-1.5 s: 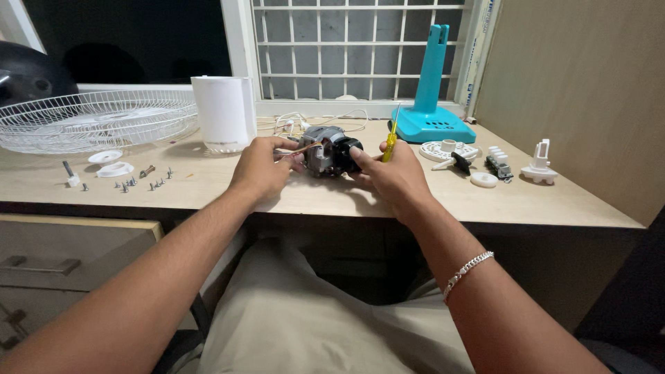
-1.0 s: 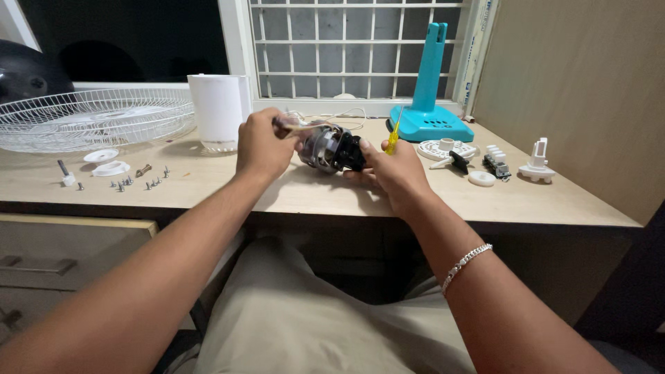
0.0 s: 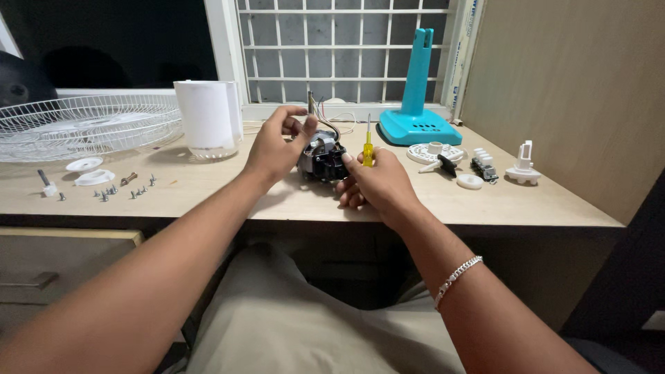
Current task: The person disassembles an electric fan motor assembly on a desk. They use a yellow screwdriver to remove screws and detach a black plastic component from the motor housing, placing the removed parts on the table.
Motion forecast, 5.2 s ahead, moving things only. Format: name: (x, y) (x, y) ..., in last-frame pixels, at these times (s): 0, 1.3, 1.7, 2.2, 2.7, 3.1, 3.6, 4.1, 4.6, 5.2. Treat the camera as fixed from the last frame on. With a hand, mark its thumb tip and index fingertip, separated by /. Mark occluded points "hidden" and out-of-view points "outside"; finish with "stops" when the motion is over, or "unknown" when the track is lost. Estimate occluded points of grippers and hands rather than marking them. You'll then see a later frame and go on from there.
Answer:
yellow screwdriver: (368, 148) (340, 172) (339, 171) (338, 171) (339, 170) (340, 168) (352, 175) (352, 178) (354, 173) (354, 171)
left hand: (322, 128)/(307, 117) (320, 177)/(296, 138) (326, 181)/(294, 123) (324, 181)/(297, 143) (321, 183)/(301, 146) (322, 183)/(299, 144) (324, 178)/(298, 130) (321, 177)/(317, 157) (320, 177)/(311, 156) (320, 177)/(309, 162)
right hand: (348, 155)/(353, 167) (348, 167)/(346, 181) (345, 169)/(346, 177) (343, 169)/(344, 176) (341, 170)/(342, 167) (341, 173)/(339, 160) (342, 170)/(341, 164) (342, 177)/(345, 167) (346, 165)/(355, 166) (348, 170)/(353, 165)

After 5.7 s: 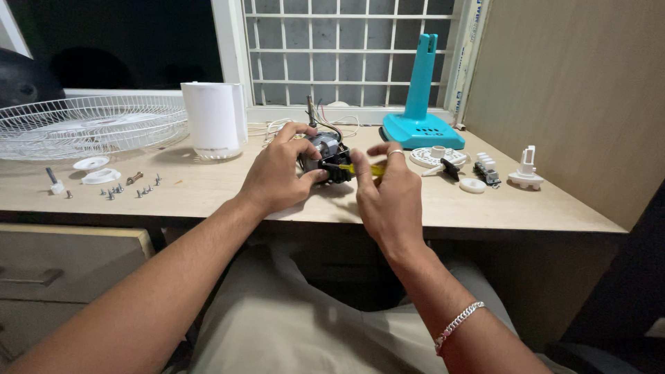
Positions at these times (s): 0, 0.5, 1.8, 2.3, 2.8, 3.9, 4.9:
right hand: (356, 157)/(368, 162) (354, 168)/(362, 167) (352, 163)/(362, 169) (348, 169)/(367, 167) (352, 173)/(359, 165) (362, 161)/(378, 128) (362, 166)/(371, 135)

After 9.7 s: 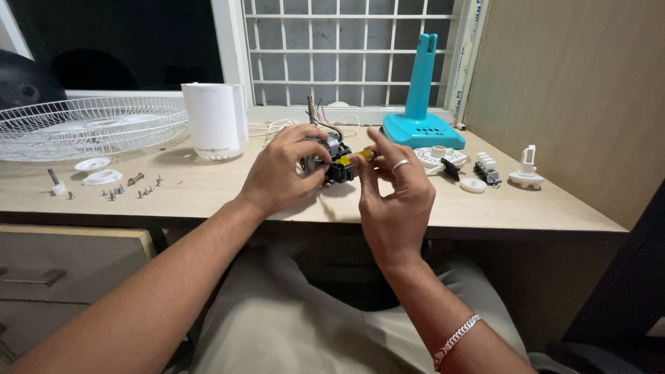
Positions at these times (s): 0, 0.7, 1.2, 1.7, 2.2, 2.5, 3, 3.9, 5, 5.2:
yellow screwdriver: (354, 158) (357, 158) (391, 156) (397, 180) (409, 194) stops
black plastic gearbox housing: (342, 168) (342, 167) (344, 166) (345, 167) (341, 163) (340, 167) (341, 164) (341, 165) (330, 169) (328, 170)
left hand: (321, 170)/(323, 165) (322, 170)/(323, 165) (324, 169)/(325, 167) (323, 170)/(325, 163) (306, 156)/(317, 150) (307, 158)/(317, 156) (312, 164)/(322, 159) (312, 167)/(322, 158) (317, 170)/(323, 152) (317, 170)/(323, 153)
right hand: (354, 159)/(367, 130) (364, 162)/(368, 135) (405, 151)/(408, 144) (402, 183)/(410, 175) (345, 173)/(373, 154) (330, 174)/(353, 157) (338, 167)/(352, 152) (330, 174)/(348, 151) (336, 168)/(337, 162) (334, 168)/(335, 159)

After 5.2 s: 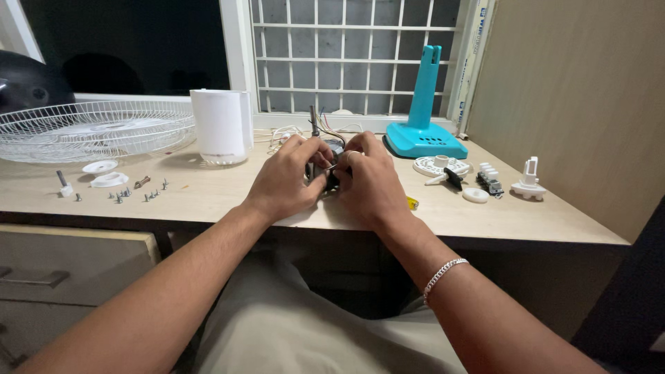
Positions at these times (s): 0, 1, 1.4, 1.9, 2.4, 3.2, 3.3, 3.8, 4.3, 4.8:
yellow screwdriver: (412, 204) (395, 195) (389, 191) (383, 174) (365, 182) (365, 174) (366, 174) (364, 178) (417, 188) (420, 191)
black plastic gearbox housing: (334, 178) (341, 172) (347, 174) (344, 175) (344, 174) (342, 176) (343, 175) (341, 176) (346, 175) (347, 176)
left hand: (322, 178)/(328, 161) (320, 177)/(328, 166) (325, 178)/(329, 167) (323, 177)/(330, 169) (324, 176)/(330, 168) (322, 176)/(327, 172) stops
right hand: (339, 176)/(340, 168) (338, 178)/(339, 160) (381, 198)/(399, 190) (383, 169)/(390, 172) (368, 172)/(376, 177) (363, 174)/(369, 167) (364, 177)/(369, 165) (355, 179)/(358, 167) (410, 195)/(407, 181) (370, 180)/(383, 158)

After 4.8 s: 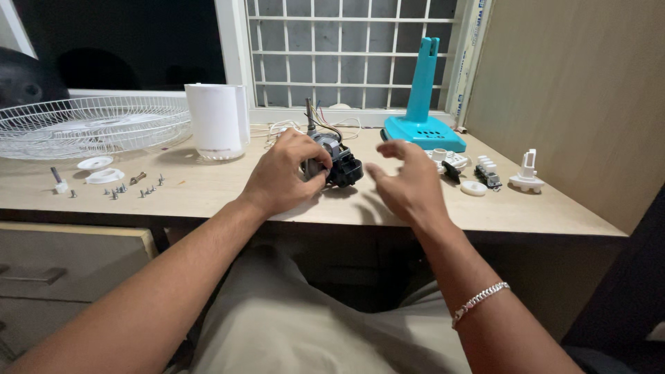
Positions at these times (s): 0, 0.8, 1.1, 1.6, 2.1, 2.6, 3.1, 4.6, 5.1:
black plastic gearbox housing: (345, 169) (349, 166) (349, 167) (346, 168) (346, 170) (286, 189) (266, 182) (474, 114) (465, 146)
small metal screw: hidden (334, 170) (333, 169) (314, 167) (292, 164) (270, 161) (142, 186) hidden hidden
left hand: (323, 174)/(325, 170) (327, 174)/(327, 170) (328, 172)/(328, 167) (324, 174)/(327, 164) (321, 170)/(326, 161) (263, 165)/(272, 158) (139, 195)/(143, 186) (406, 179)/(392, 166) (437, 168)/(419, 155)
right hand: (369, 174)/(381, 151) (349, 177)/(355, 156) (347, 177)/(353, 159) (344, 180)/(351, 158) (344, 183)/(354, 161) (287, 202)/(305, 173) (266, 196)/(285, 174) (465, 132)/(489, 117) (475, 148)/(483, 143)

